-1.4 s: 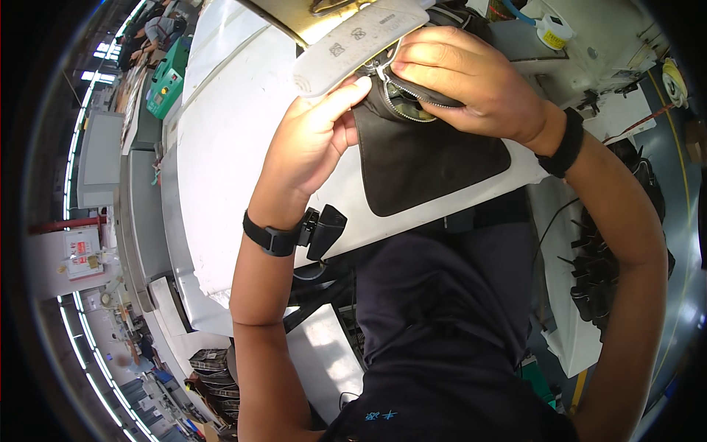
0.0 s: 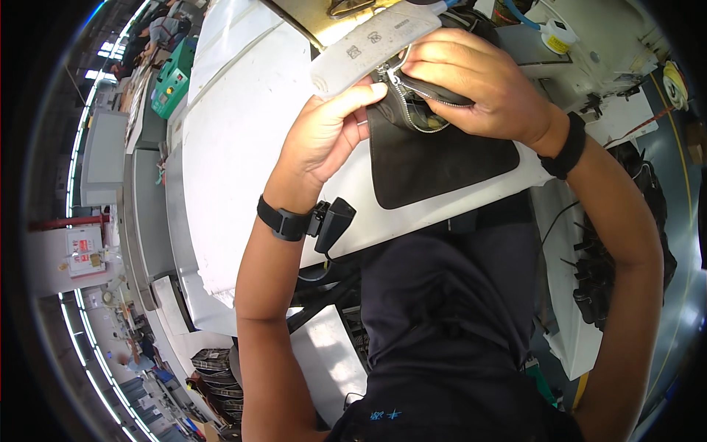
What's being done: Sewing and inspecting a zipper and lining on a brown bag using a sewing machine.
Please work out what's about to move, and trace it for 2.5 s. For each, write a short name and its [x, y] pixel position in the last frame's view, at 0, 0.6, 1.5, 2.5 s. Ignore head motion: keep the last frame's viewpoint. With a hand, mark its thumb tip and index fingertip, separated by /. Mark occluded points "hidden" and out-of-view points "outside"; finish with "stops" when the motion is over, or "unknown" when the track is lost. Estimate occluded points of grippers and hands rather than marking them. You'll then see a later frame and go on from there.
dark brown zippered bag: [433, 133] [427, 133] [423, 131] [418, 130]
left hand: [376, 87]/[379, 66] [374, 83]/[384, 63] [391, 95]/[380, 66] [391, 97]/[388, 57]

